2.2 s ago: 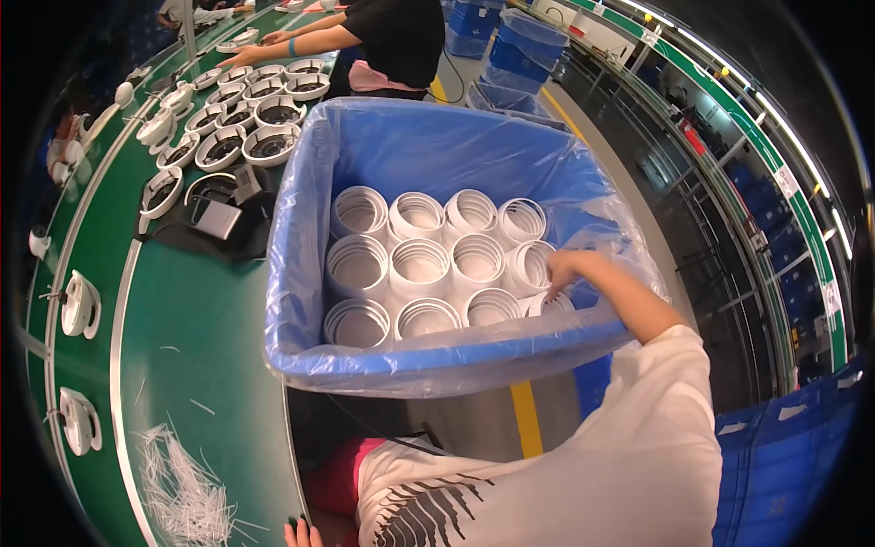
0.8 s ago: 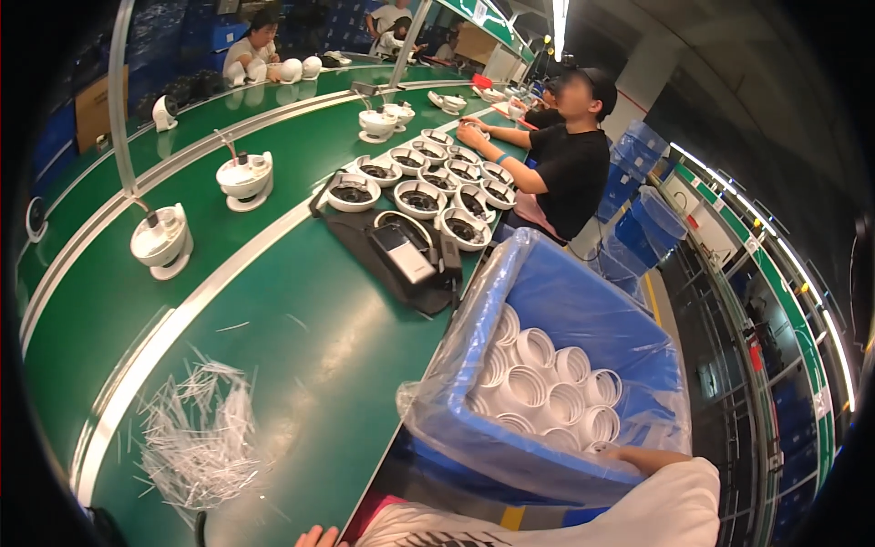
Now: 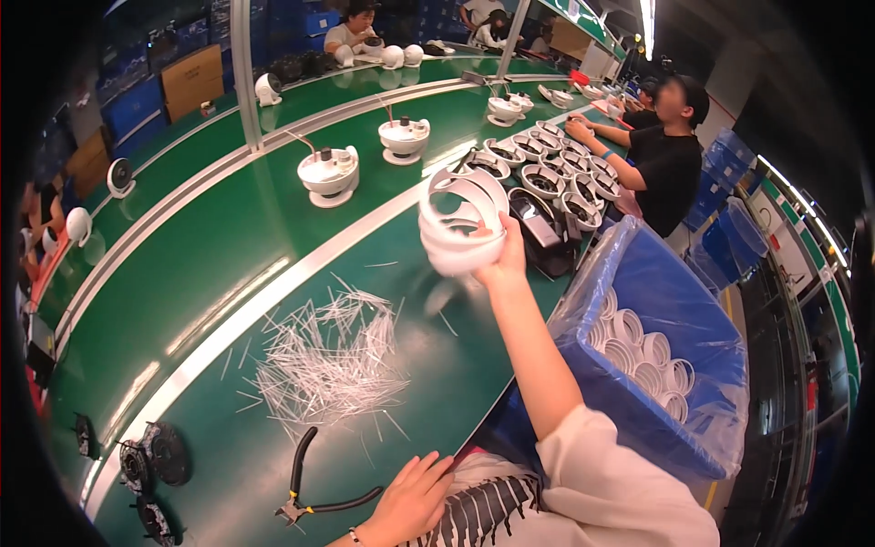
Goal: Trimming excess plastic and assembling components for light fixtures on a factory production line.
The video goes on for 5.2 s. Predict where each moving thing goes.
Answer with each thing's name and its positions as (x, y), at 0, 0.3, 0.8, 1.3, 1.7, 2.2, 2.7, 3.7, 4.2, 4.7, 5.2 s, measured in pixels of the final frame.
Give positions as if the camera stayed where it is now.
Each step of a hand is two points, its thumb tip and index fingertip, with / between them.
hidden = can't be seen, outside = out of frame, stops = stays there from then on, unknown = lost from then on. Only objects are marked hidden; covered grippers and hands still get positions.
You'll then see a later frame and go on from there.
stack of white plastic rings: (462, 222) (460, 205) (457, 202) (452, 195) (452, 195) (453, 192) (445, 186) stops
stack of white plastic rings: (674, 408) (674, 408) (674, 408) (674, 408) (674, 408) (674, 408) (674, 408) (672, 404) (636, 315) (481, 233) (487, 228)
left hand: (446, 497)/(455, 476) (448, 498)/(456, 476) (450, 498)/(457, 475) (448, 498)/(456, 475) (449, 497)/(458, 475) (448, 499)/(456, 477) (434, 496)/(444, 474) (427, 498)/(442, 476) (434, 500)/(446, 478) stops
right hand: (500, 215)/(485, 218) (487, 206)/(473, 205) (471, 188)/(504, 190) (430, 211)/(439, 163) (428, 212)/(430, 167) (442, 223)/(450, 183) (685, 369)/(692, 358) (656, 428)/(662, 417) (642, 341)/(645, 312) (497, 246)/(491, 244) (497, 234)/(523, 241)

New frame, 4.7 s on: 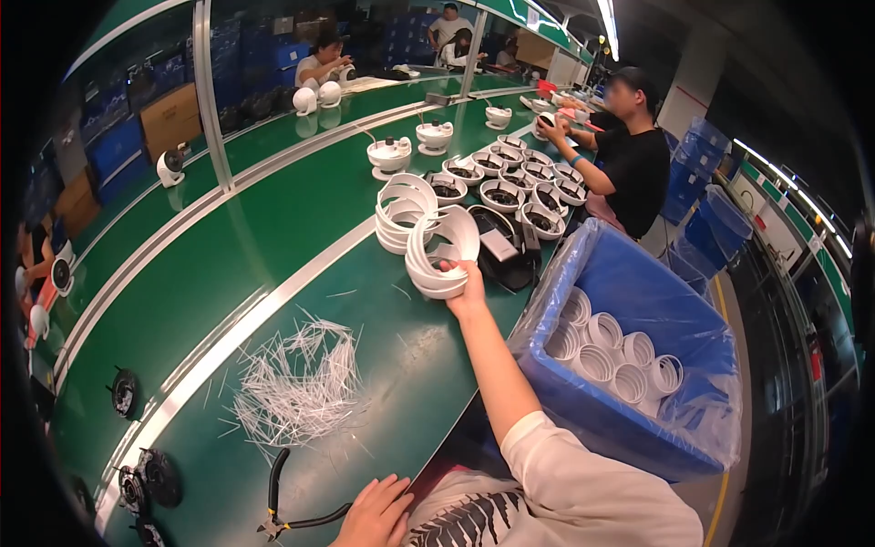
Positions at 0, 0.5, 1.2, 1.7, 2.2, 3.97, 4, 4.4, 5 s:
stack of white plastic rings: (443, 252) (450, 246) (463, 243) stops
stack of white plastic rings: (666, 373) (666, 373) hidden hidden hidden (684, 362) (691, 352) (526, 343) (493, 300)
black round plastic base with wiring: (124, 392) (124, 392) (142, 370) (144, 476) (180, 527) hidden hidden (184, 531) (184, 531)
left hand: (407, 518)/(413, 497) (410, 517)/(415, 497) (159, 377)/(152, 367) (176, 502)/(154, 479) outside/(182, 537) (428, 515)/(438, 487) (429, 515)/(440, 487) (427, 513)/(440, 479) (430, 515)/(438, 487)
right hand: (460, 262)/(455, 261) (460, 251)/(488, 255) (458, 249)/(497, 239) (454, 256)/(493, 236) (478, 349)/(524, 306) (684, 368)/(697, 339) (694, 355)/(707, 326) (564, 349)/(554, 326) (504, 320)/(493, 320)

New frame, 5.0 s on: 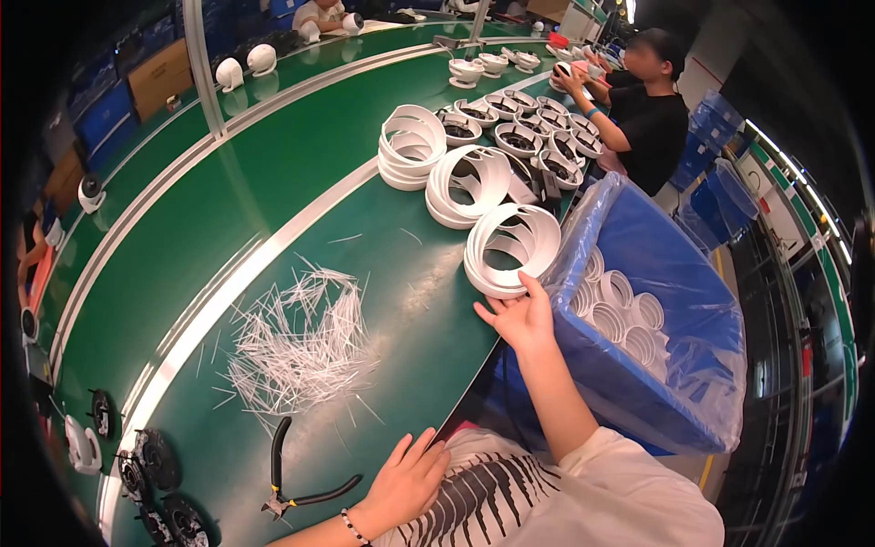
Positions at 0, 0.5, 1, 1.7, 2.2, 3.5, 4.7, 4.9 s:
stack of white plastic rings: hidden hidden hidden (622, 389) (646, 375) (382, 183) (348, 197) (348, 197)
black round plastic base with wiring: (101, 412) (101, 412) (101, 412) (101, 412) (101, 412) (101, 412) (157, 307) (167, 299)
right hand: (521, 273)/(507, 272) (510, 288)/(511, 275) (653, 405)/(629, 375) (598, 413)/(598, 408) (635, 396)/(635, 394) (403, 185)/(414, 191) (344, 476)/(295, 441) (346, 496)/(281, 455)

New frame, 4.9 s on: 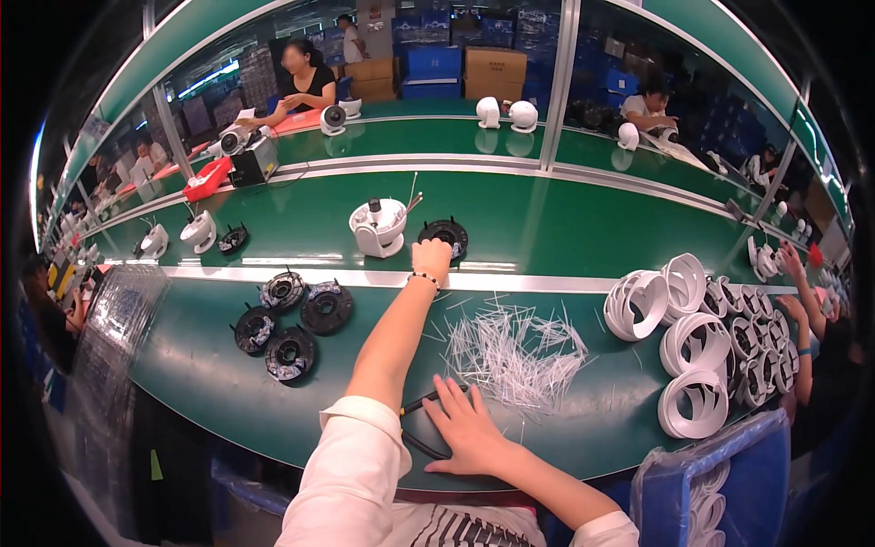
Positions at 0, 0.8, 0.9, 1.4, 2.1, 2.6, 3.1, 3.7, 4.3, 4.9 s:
black round plastic base with wiring: (443, 242) (368, 348) (360, 343) (337, 335) (345, 336) (346, 337) (334, 333) stops
black and yellow cutting pliers: (413, 421) (435, 427) (441, 390) (464, 200) (481, 212) (505, 189) (487, 401) (447, 434) stops
left hand: (441, 254)/(440, 255) (365, 386)/(364, 365) (360, 380)/(358, 360) (346, 376)/(336, 352) (351, 375)/(342, 351) (350, 373)/(342, 350) (339, 368)/(328, 337) (376, 383)/(387, 364) (431, 368)/(437, 341) (414, 367)/(416, 341)
right hand: (431, 463)/(430, 400) (468, 427)/(454, 401) (476, 391)/(466, 362) (485, 206)/(482, 188) (500, 217)/(499, 200) (519, 204)/(529, 188) (491, 420)/(503, 383) (496, 491)/(527, 445) outside outside

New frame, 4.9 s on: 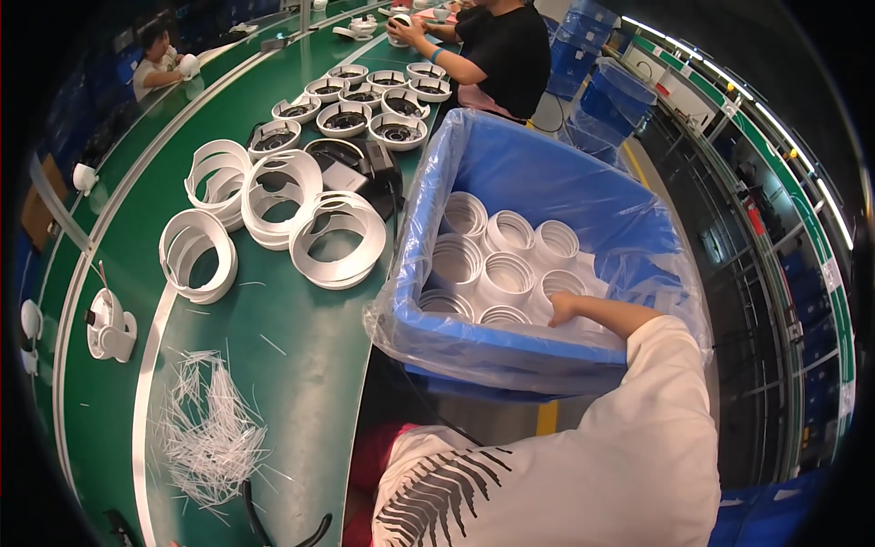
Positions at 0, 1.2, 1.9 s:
stack of white plastic rings: (562, 291) (300, 351) (257, 294)
left hand: outside/(183, 545) outside (191, 541)/(168, 530)
right hand: (548, 328)/(554, 312) (359, 323)/(346, 305) (331, 291)/(319, 276)

